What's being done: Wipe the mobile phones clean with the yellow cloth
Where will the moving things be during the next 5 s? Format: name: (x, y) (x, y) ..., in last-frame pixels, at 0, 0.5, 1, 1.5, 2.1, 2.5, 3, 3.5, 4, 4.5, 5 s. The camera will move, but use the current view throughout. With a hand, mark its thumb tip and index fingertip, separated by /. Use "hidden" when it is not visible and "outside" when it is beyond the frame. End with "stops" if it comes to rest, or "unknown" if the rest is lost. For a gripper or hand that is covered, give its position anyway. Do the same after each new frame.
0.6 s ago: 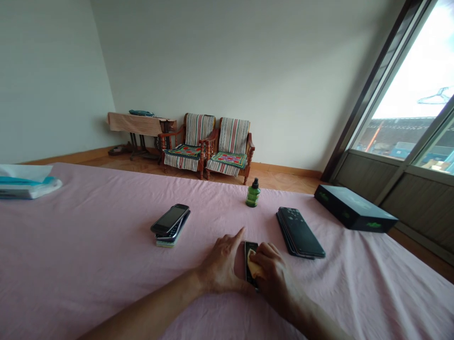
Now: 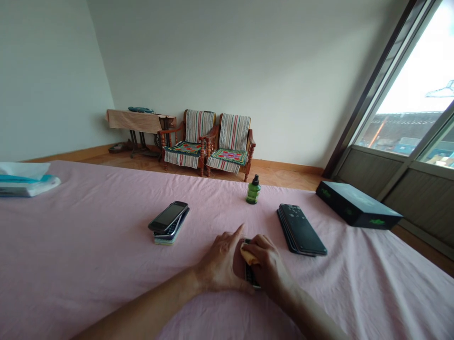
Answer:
yellow cloth: (248, 256) (252, 253) (255, 250) (247, 249) (262, 265) (264, 266) (256, 268) (267, 250) (266, 260) (265, 262) (262, 263)
right hand: (255, 259)/(242, 262) (259, 259)/(247, 259) (259, 248)/(247, 249) (256, 248)/(243, 250) (267, 268)/(253, 271) (268, 270)/(255, 273) (265, 272)/(250, 275) (269, 252)/(261, 254) (266, 260)/(260, 266) (266, 262)/(257, 267) (268, 263)/(256, 271)

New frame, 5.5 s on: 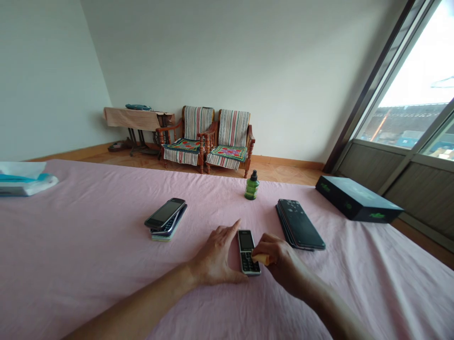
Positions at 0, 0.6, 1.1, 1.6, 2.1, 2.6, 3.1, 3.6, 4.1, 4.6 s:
yellow cloth: (262, 259) (253, 256) (249, 257) (251, 256) (255, 262) (253, 261) (247, 267) (256, 264) (256, 265) (262, 262)
right hand: (264, 257)/(253, 267) (259, 253)/(248, 261) (254, 255)/(246, 263) (262, 260)/(247, 266) (262, 260)/(249, 270) (254, 259)/(247, 272) (252, 264)/(243, 276) (261, 266)/(253, 276) (260, 266)/(252, 277) (266, 265)/(253, 267)

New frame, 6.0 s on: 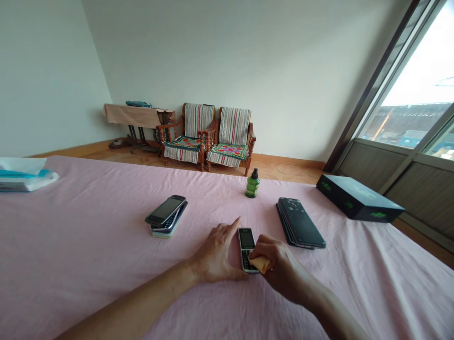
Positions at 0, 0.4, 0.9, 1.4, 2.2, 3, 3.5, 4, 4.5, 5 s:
yellow cloth: (260, 263) (269, 254) (264, 257) (250, 257) (248, 258) (264, 259) (260, 260) (251, 260) (250, 262) (267, 259)
left hand: (248, 281)/(243, 217) (243, 275)/(240, 216) (245, 276)/(242, 216) (242, 272)/(240, 216) (242, 272)/(240, 216) (246, 276)/(240, 214) (245, 275)/(240, 215) (244, 273)/(239, 215) (244, 272)/(239, 215) (247, 278)/(240, 214)
right hand: (266, 263)/(252, 268) (270, 255)/(260, 258) (263, 258)/(253, 262) (257, 259)/(244, 264) (254, 258)/(243, 266) (267, 262)/(254, 265) (262, 264)/(250, 267) (254, 261)/(243, 268) (253, 262)/(242, 268) (269, 262)/(257, 266)

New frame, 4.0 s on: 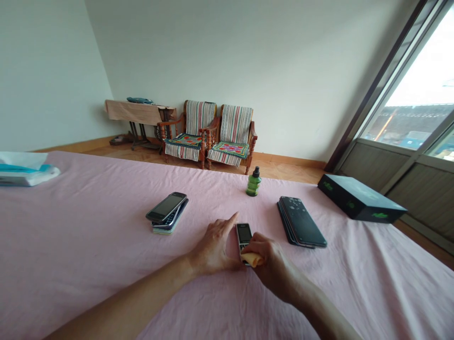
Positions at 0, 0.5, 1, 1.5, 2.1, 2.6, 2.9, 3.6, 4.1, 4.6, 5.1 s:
yellow cloth: (251, 259) (251, 260) (267, 258) (258, 260) (256, 260) (251, 260) (260, 271) (265, 258) (256, 263) (256, 264) (267, 263)
right hand: (254, 260)/(243, 266) (253, 260)/(242, 267) (270, 261)/(257, 264) (257, 261)/(246, 268) (258, 262)/(245, 268) (254, 262)/(240, 268) (263, 271)/(248, 278) (266, 262)/(253, 266) (258, 264)/(245, 269) (259, 265)/(245, 270) (271, 268)/(253, 272)

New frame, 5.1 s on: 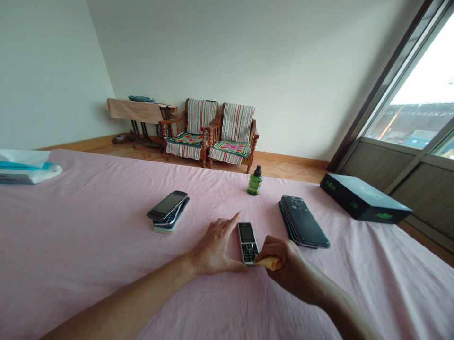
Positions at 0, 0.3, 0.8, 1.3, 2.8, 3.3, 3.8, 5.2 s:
yellow cloth: (269, 263) (262, 266) (266, 264) (262, 260) (260, 263) (261, 255) (263, 258) (264, 260)
right hand: (272, 268)/(254, 272) (266, 267)/(250, 274) (269, 267)/(252, 272) (260, 260)/(248, 265) (261, 260)/(249, 269) (266, 260)/(251, 264) stops

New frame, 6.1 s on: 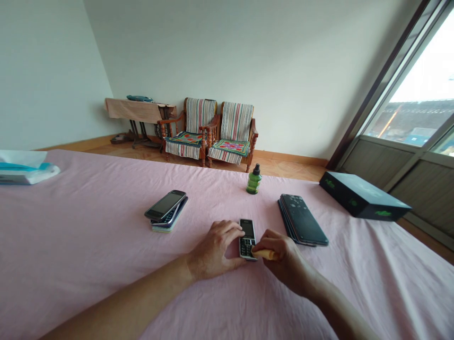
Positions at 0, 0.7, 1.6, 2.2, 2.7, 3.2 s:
right hand: (266, 256)/(251, 259) (263, 256)/(250, 260) (267, 252)/(254, 258) (270, 256)/(254, 262) (271, 256)/(257, 263) (268, 256)/(260, 267)

